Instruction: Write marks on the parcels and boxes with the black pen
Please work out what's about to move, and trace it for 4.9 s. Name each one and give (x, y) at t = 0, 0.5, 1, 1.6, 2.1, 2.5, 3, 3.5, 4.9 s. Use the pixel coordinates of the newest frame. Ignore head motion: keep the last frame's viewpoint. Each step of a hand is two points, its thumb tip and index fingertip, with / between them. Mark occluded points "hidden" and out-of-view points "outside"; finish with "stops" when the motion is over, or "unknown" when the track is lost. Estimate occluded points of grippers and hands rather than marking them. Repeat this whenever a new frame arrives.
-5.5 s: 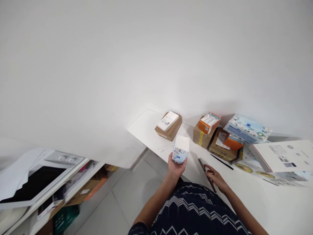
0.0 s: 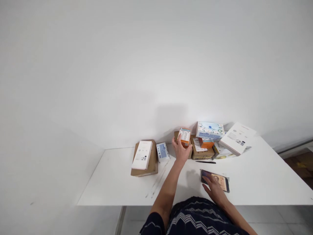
small orange printed box: (184, 138) (173, 151) (176, 177) (185, 178) (189, 176) (191, 172) (185, 168) (185, 166) (173, 170)
left hand: (191, 146)/(181, 135) (170, 153)/(168, 148) (168, 173)/(172, 168) (179, 173)/(181, 164) (182, 173)/(180, 165) (181, 175)/(176, 160) (176, 167)/(170, 158) (186, 180)/(172, 158) (165, 171)/(172, 171)
right hand: (204, 184)/(202, 179) (197, 172)/(197, 165) (189, 170)/(186, 165) (195, 168)/(190, 171) (194, 169)/(189, 160) (196, 161)/(186, 166) (193, 163)/(190, 158) (193, 164)/(188, 168) (203, 169)/(198, 163)

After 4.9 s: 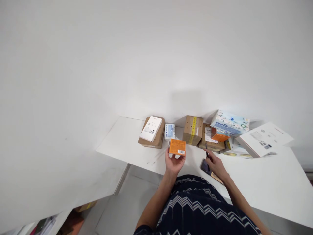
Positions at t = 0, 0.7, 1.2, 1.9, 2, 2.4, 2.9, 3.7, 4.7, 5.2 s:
black pen: (208, 154) (223, 185) (216, 185) (212, 189) (214, 189) (196, 163) (192, 162) stops
smartphone with patterned case: (213, 172) (213, 172) (213, 172) (213, 172) (213, 172) (213, 172) (213, 172) (207, 173) (187, 174) (188, 172)
small orange printed box: (177, 148) (190, 158) (190, 159) (189, 159) (189, 159) (180, 153) (178, 151) (175, 151) (181, 147) (181, 147)
left hand: (168, 147)/(175, 149) (180, 152)/(192, 154) (182, 153)/(193, 155) (181, 153)/(191, 153) (181, 152)/(191, 152) (170, 150)/(179, 150) (171, 149)/(179, 150) (170, 150)/(175, 151) (176, 154)/(185, 155) (175, 152)/(187, 155)
right hand: (206, 157)/(203, 150) (200, 165)/(196, 162) (198, 161)/(197, 163) (195, 161)/(195, 164) (196, 160)/(195, 162) (196, 155)/(193, 152) (200, 164)/(199, 156) (206, 172)/(206, 162) (191, 160)/(178, 163) (191, 159)/(178, 161)

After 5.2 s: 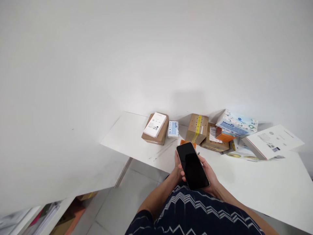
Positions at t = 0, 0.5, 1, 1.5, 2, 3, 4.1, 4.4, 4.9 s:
smartphone with patterned case: (193, 166) (198, 160) (216, 166) (215, 166) (216, 165) (222, 181) stops
small orange printed box: (185, 143) (181, 144) (174, 125) stops
dotted cardboard parcel with yellow tape: (198, 128) (198, 128) (198, 128) (198, 126) (193, 126) (194, 147) (192, 155) (192, 154) (194, 149)
left hand: (178, 149)/(190, 152) (176, 142)/(184, 143) (178, 128)/(171, 119) (203, 134)/(196, 124) (189, 130)/(182, 121) (167, 137)/(171, 133) (168, 149)/(170, 139) (165, 148)/(168, 139) (165, 138)/(174, 137)
right hand: (194, 155)/(181, 157) (197, 154)/(185, 155) (212, 162)/(212, 162) (210, 167)/(215, 162) (210, 164)/(212, 159) (219, 151)/(212, 143) (215, 156)/(211, 148) (214, 157)/(208, 150) unknown

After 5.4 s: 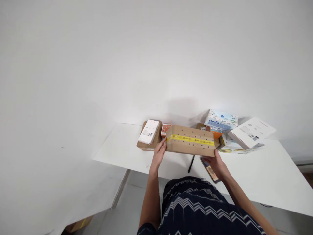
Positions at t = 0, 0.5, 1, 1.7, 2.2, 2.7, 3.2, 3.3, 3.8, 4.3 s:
black pen: (191, 164) (191, 164) (191, 164) (191, 164) (192, 164) (202, 157) (216, 149) (210, 150) (207, 152) (204, 152)
dotted cardboard parcel with yellow tape: (190, 141) (189, 146) (184, 147) (183, 141) (178, 141) (174, 138) (191, 146) (193, 149) (198, 154) (197, 154)
left hand: (166, 143)/(166, 138) (179, 156)/(176, 140) (177, 148)/(165, 130) (181, 151)/(167, 136) (176, 149)/(163, 138) (172, 146)/(159, 138) (185, 154)/(175, 142) (187, 157)/(177, 143) (191, 163)/(182, 146) (191, 163)/(182, 146)
right hand: (215, 148)/(205, 146) (206, 153)/(198, 155) (198, 155)/(191, 157) (193, 155)/(190, 165) (191, 164)/(192, 162) (201, 158)/(201, 153) (215, 148)/(213, 152) (209, 147)/(201, 148) (194, 147)/(193, 147) (192, 147)/(190, 149)

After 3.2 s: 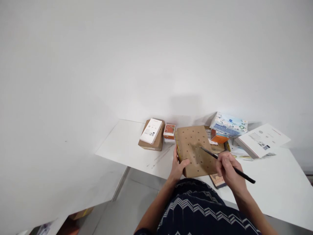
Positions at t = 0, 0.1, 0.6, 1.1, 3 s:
black pen: (227, 164) (220, 164) (214, 162) (210, 161) (194, 173)
dotted cardboard parcel with yellow tape: (195, 151) (197, 154) (201, 160) (201, 159) (186, 148)
left hand: (188, 159)/(177, 144) (190, 163)/(180, 146) (194, 169)/(185, 150) (194, 170)/(185, 150) (179, 158)/(169, 146)
right hand: (222, 157)/(219, 160) (215, 155)/(205, 155) (199, 153)/(196, 152) (196, 152)/(193, 154) unknown

